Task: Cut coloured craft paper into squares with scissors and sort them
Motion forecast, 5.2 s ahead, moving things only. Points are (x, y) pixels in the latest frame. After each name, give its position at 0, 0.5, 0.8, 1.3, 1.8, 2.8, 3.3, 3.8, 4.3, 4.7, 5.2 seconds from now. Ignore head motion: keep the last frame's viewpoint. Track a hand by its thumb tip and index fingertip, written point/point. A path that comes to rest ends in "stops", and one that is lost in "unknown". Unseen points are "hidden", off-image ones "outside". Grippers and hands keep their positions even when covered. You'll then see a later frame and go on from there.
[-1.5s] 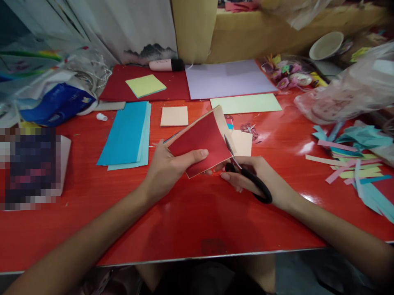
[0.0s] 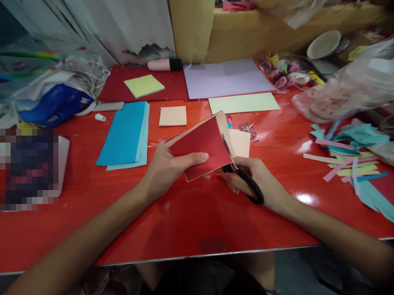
black-handled scissors: (235, 168) (235, 167) (236, 167) (236, 167) (238, 169) (239, 169) (240, 169) (239, 168) (240, 169) (240, 166) (259, 137)
red paper square: (201, 147) (201, 149) (201, 148) (202, 149) (204, 151) (205, 154) (206, 156) (206, 156) (208, 159) (207, 157) (202, 153)
stack of pastel paper sheets: (222, 123) (222, 124) (220, 124) (222, 125) (223, 125) (226, 129) (227, 131) (228, 131) (229, 134) (228, 132) (226, 142)
left hand: (208, 154)/(209, 147) (208, 157)/(210, 150) (209, 158)/(210, 151) (209, 158)/(211, 151) (212, 160)/(212, 150) (212, 165)/(216, 156) (212, 165)/(215, 158) (212, 166)/(214, 160) (215, 168)/(216, 163) (214, 164)/(219, 158) (209, 159)/(210, 153)
right hand: (222, 178)/(226, 180) (224, 178)/(228, 181) (220, 177)/(227, 181) (218, 179)/(229, 179) (215, 181)/(212, 151) (216, 180)/(213, 147) (216, 179)/(213, 152) (215, 176)/(214, 142) (217, 179)/(213, 139) (216, 176)/(213, 138) (236, 149)/(232, 139)

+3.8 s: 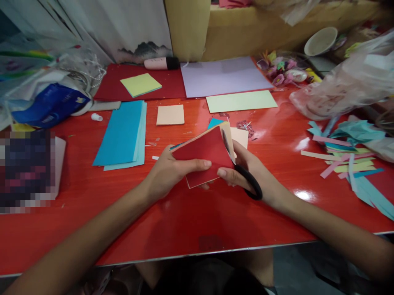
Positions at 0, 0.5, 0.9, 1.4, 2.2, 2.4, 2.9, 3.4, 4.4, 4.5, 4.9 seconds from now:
black-handled scissors: (236, 166) (237, 167) (237, 164) (256, 135) (254, 139) (253, 156) (247, 164) (241, 164) (239, 166) stops
red paper square: (204, 155) (205, 157) (204, 155) (200, 152) (200, 153) (195, 147) (204, 160) (204, 161) (206, 162) stops
stack of pastel paper sheets: (225, 129) (226, 132) (226, 130) (223, 141) (221, 140) (216, 132) (227, 140) (224, 136) (225, 137) (225, 137) hidden
left hand: (209, 164)/(212, 159) (212, 167)/(214, 162) (212, 163)/(216, 156) (207, 158)/(208, 152) (210, 156)/(211, 148) (203, 150)/(202, 145) (211, 162)/(214, 153) (212, 164)/(216, 156) (215, 166)/(218, 161) stops
right hand: (213, 175)/(211, 140) (214, 177)/(210, 138) (213, 175)/(211, 137) (234, 147)/(229, 138) (233, 153)/(231, 137) (239, 170)/(232, 170) (236, 182)/(240, 182) (221, 179)/(214, 140) (216, 177)/(211, 147) (215, 177)/(212, 146) (215, 177)/(214, 142)

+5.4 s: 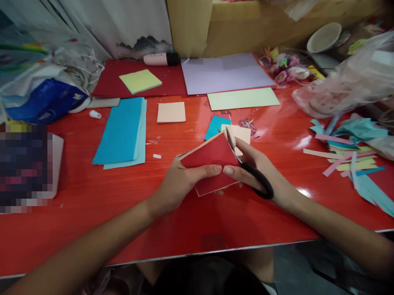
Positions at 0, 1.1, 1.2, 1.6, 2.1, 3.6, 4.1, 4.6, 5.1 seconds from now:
black-handled scissors: (243, 165) (247, 170) (246, 169) (246, 168) (244, 167) hidden (238, 212) (209, 201) (209, 201)
red paper square: (211, 163) (217, 171) (217, 171) (217, 171) (216, 170) (203, 152) (182, 135) (190, 139) (194, 141)
pile of rectangular paper offcuts: (238, 136) (238, 136) (238, 136) (238, 136) (238, 136) (238, 136) (238, 136) (238, 136) (228, 139)
bunch of trimmed paper strips: (233, 141) (243, 149) (242, 149) (242, 148) (239, 147) hidden (361, 141) (361, 141) hidden
left hand: (219, 167)/(222, 162) (229, 174)/(229, 168) (231, 173)/(230, 166) (228, 174)/(228, 170) (227, 171)/(227, 169) (213, 152)/(210, 157) (187, 134)/(186, 135) (195, 136)/(193, 137) (198, 139)/(198, 146)
right hand: (221, 171)/(216, 135) (225, 181)/(222, 132) (225, 180)/(221, 133) (226, 180)/(219, 136) (220, 178)/(239, 177) unknown

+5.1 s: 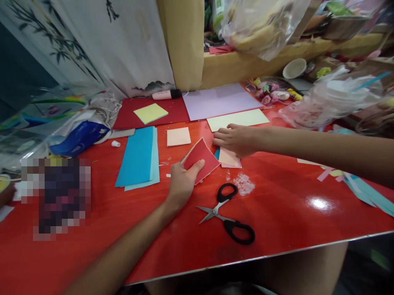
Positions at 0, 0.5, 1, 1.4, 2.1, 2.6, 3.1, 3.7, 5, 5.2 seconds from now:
red paper square: (201, 161) (201, 161) (205, 161) (202, 159) (208, 154) (190, 173) stops
stack of pastel paper sheets: hidden hidden hidden hidden (212, 169) (213, 153) stops
pile of rectangular paper offcuts: (229, 157) (264, 149) (326, 152) (330, 153) stops
peach paper square: hidden hidden hidden hidden hidden (213, 153) (219, 151) (217, 148) (170, 136) (173, 136)
left hand: (204, 159)/(205, 165) (206, 161)/(202, 159) (212, 161)/(209, 169) (203, 155)/(196, 151) (192, 149)/(193, 151) (175, 162)/(170, 169) (214, 165)/(213, 154) (214, 157)/(217, 157) (193, 142)/(194, 132) (181, 141)/(181, 132)
right hand: (233, 153)/(217, 145) (271, 148)/(271, 150) (316, 143)/(340, 141) (209, 164)/(209, 164) (214, 159)/(219, 161) (225, 156)/(223, 155) (228, 154)/(219, 153) (227, 145)/(224, 154) (226, 155)/(220, 153) (226, 156)/(222, 154)

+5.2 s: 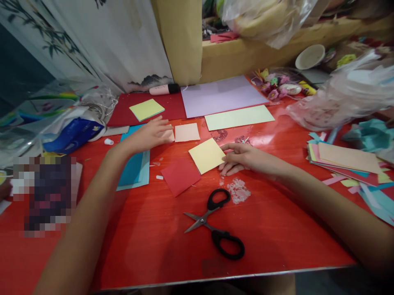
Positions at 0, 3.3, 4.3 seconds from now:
peach paper square: (165, 135) (188, 134) (188, 134)
yellow paper square: hidden (210, 149) (209, 172)
right hand: (220, 159)/(217, 156) (224, 156)/(216, 149) (224, 175)/(210, 160)

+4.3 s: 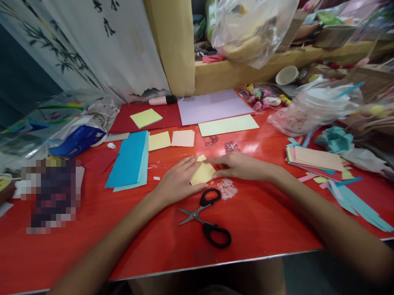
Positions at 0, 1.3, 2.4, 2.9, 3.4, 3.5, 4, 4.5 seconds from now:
yellow paper square: (202, 173) (167, 166) hidden (167, 165) stops
left hand: (208, 185)/(203, 164) (159, 148)/(164, 146) unknown
right hand: (215, 175)/(203, 162) (197, 192)/(191, 179) (202, 185)/(193, 173) (206, 178)/(196, 166) (212, 154)/(207, 156) (213, 152)/(209, 156) (211, 154)/(211, 164) (210, 156)/(210, 163)

